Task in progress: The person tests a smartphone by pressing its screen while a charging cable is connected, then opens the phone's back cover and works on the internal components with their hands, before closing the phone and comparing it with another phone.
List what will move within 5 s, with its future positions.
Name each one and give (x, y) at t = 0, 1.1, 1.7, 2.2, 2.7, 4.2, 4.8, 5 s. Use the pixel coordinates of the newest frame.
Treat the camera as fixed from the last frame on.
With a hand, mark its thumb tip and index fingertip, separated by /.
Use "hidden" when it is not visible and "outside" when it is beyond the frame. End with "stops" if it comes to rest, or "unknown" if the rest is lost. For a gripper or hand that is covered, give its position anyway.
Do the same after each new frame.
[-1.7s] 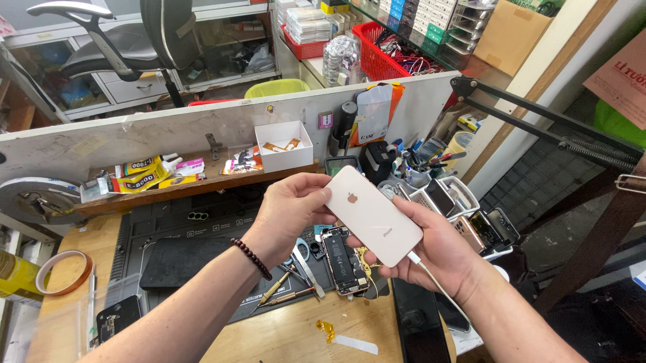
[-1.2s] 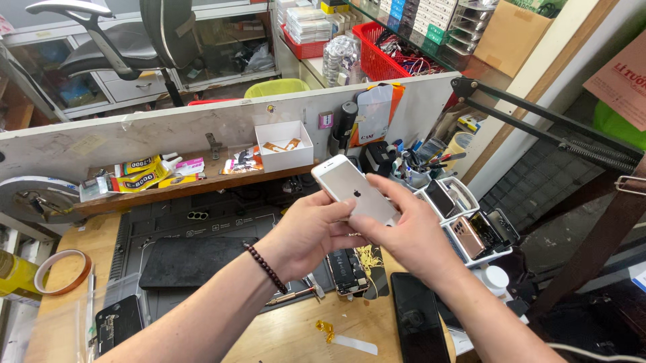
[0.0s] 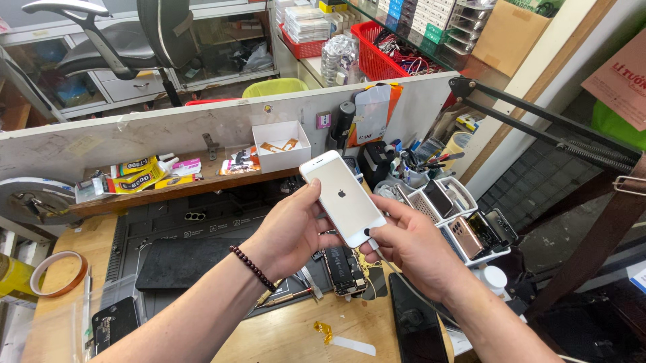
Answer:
white iPhone: (342, 199) (358, 209) (355, 222) (355, 232) (325, 234) (335, 235) stops
left hand: (316, 179)/(344, 185) (336, 197)/(360, 200) (320, 200)/(335, 202) (321, 208)/(336, 214) (290, 211)/(302, 220) (300, 210)/(312, 221) stops
right hand: (371, 232)/(360, 199) (337, 239)/(369, 176) (347, 252)/(357, 188) (347, 263)/(356, 201) (321, 265)/(320, 203) (332, 269)/(328, 205) stops

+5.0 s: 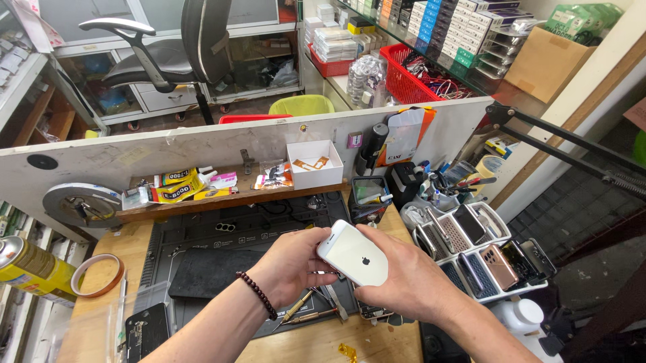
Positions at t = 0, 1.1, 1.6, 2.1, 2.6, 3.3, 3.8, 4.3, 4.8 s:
white iPhone: (360, 258) (362, 256) (362, 254) (359, 256) (373, 234) (369, 226) stops
left hand: (326, 230)/(335, 242) (326, 234)/(336, 244) (326, 231)/(336, 240) (328, 226)/(336, 236) (342, 208)/(362, 209) (339, 199)/(357, 200) (341, 201)/(359, 202) stops
right hand: (361, 292)/(356, 225) (359, 287)/(355, 224) (359, 287)/(355, 225) (357, 289)/(354, 223) (370, 248)/(379, 198) (380, 244)/(376, 211) (380, 243)/(375, 210) (384, 237)/(373, 214) (380, 240)/(372, 219)

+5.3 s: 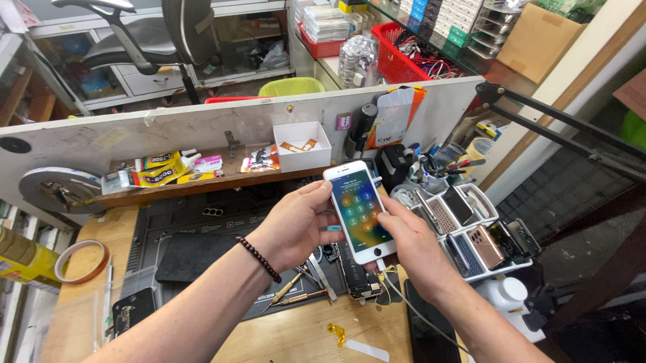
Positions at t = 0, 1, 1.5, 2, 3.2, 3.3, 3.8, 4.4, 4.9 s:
white iPhone: (360, 211) (353, 200) (347, 193) (347, 187) (342, 175) (343, 179) (343, 178) (344, 195) (340, 200)
white charging cable: (417, 314) (383, 256) (572, 358) (559, 346) (590, 359) (591, 357) (590, 362) outside outside
left hand: (331, 184)/(349, 185) (313, 162)/(361, 170) (299, 164)/(357, 166) (297, 157)/(357, 158) (296, 160)/(345, 149) (300, 164)/(346, 152) (294, 156)/(353, 152) (297, 169)/(351, 170) (292, 168)/(349, 171)
right hand: (380, 215)/(362, 200) (382, 210)/(361, 200) (371, 229)/(386, 223) (366, 229)/(375, 233) (381, 210)/(372, 223) (381, 209)/(371, 221) (381, 213)/(373, 225) (380, 227)/(375, 238) (372, 232)/(373, 226)

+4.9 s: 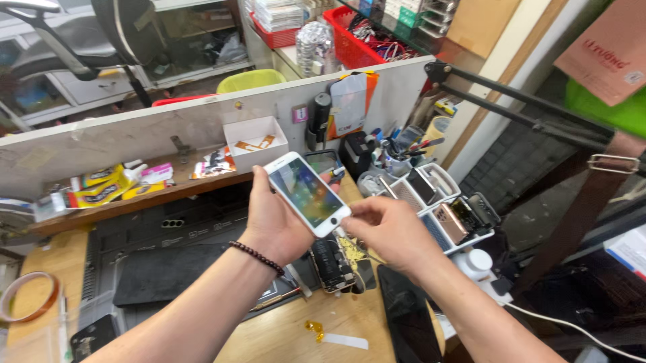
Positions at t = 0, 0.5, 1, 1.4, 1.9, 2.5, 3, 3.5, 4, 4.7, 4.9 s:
white iPhone: (306, 194) (318, 187) (320, 199) stops
white charging cable: (553, 322) (538, 327) (390, 288) (389, 287) (389, 288) (385, 290) (389, 294) (387, 294) stops
left hand: (252, 166)/(312, 163) (267, 152)/(334, 163) (273, 159)/(335, 171) (276, 157)/(338, 169) (272, 158)/(337, 170) (271, 155)/(336, 170) (271, 162)/(335, 175) (275, 155)/(336, 168) (275, 154)/(339, 171) stops
right hand: (340, 222)/(342, 216) (314, 229)/(335, 169) (333, 214)/(333, 180) (331, 211)/(333, 175) (337, 206)/(331, 176) (337, 210)/(328, 171) (340, 196)/(329, 169) (342, 199)/(330, 169) (342, 197)/(331, 168) (334, 216)/(334, 172) (335, 239)/(333, 165)

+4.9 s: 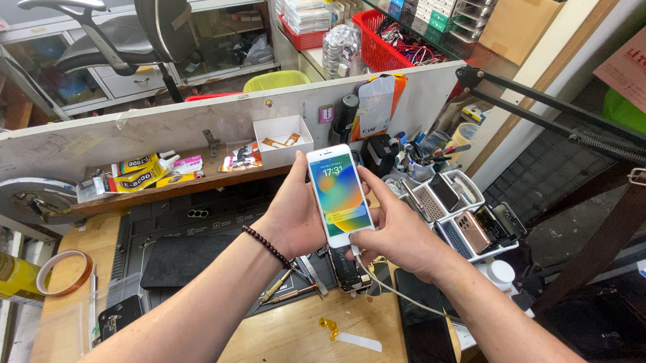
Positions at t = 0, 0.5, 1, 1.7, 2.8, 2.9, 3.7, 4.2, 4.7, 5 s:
white charging cable: (402, 295) (402, 294) (401, 292) (401, 291) (385, 271) (385, 272) (398, 282) stops
right hand: (354, 240)/(355, 167) (355, 237)/(356, 168) (355, 237)/(355, 173) (351, 214)/(355, 176) (352, 228)/(355, 174) (351, 229)/(354, 176) (354, 230)/(354, 176) (356, 221)/(354, 178) (362, 218)/(354, 179) (353, 232)/(353, 178)

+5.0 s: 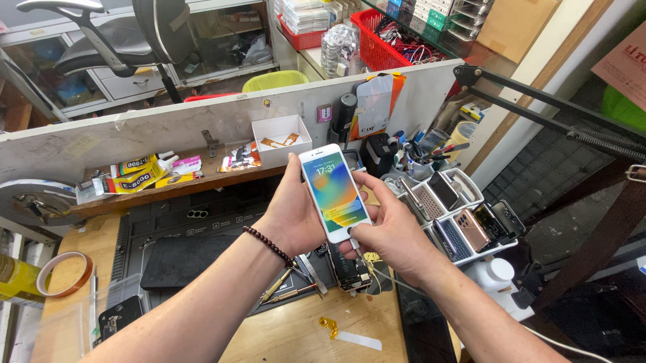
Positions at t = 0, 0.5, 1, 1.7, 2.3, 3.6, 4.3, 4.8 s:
white charging cable: (397, 282) (389, 278) (539, 338) (542, 343) (523, 322) (556, 328) (395, 282) (400, 285)
left hand: (290, 150)/(357, 170) (288, 152)/(356, 170) (293, 155)/(356, 170) (289, 156)/(349, 167) (281, 152)/(338, 160) (292, 148)/(341, 163) (304, 145)/(341, 171) (304, 146)/(336, 175)
right hand: (352, 231)/(352, 177) (351, 233)/(349, 177) (340, 217)/(351, 179) (339, 220)/(344, 181) (331, 236)/(340, 189) (335, 221)/(352, 176) (336, 223)/(347, 187) (334, 224)/(341, 187)

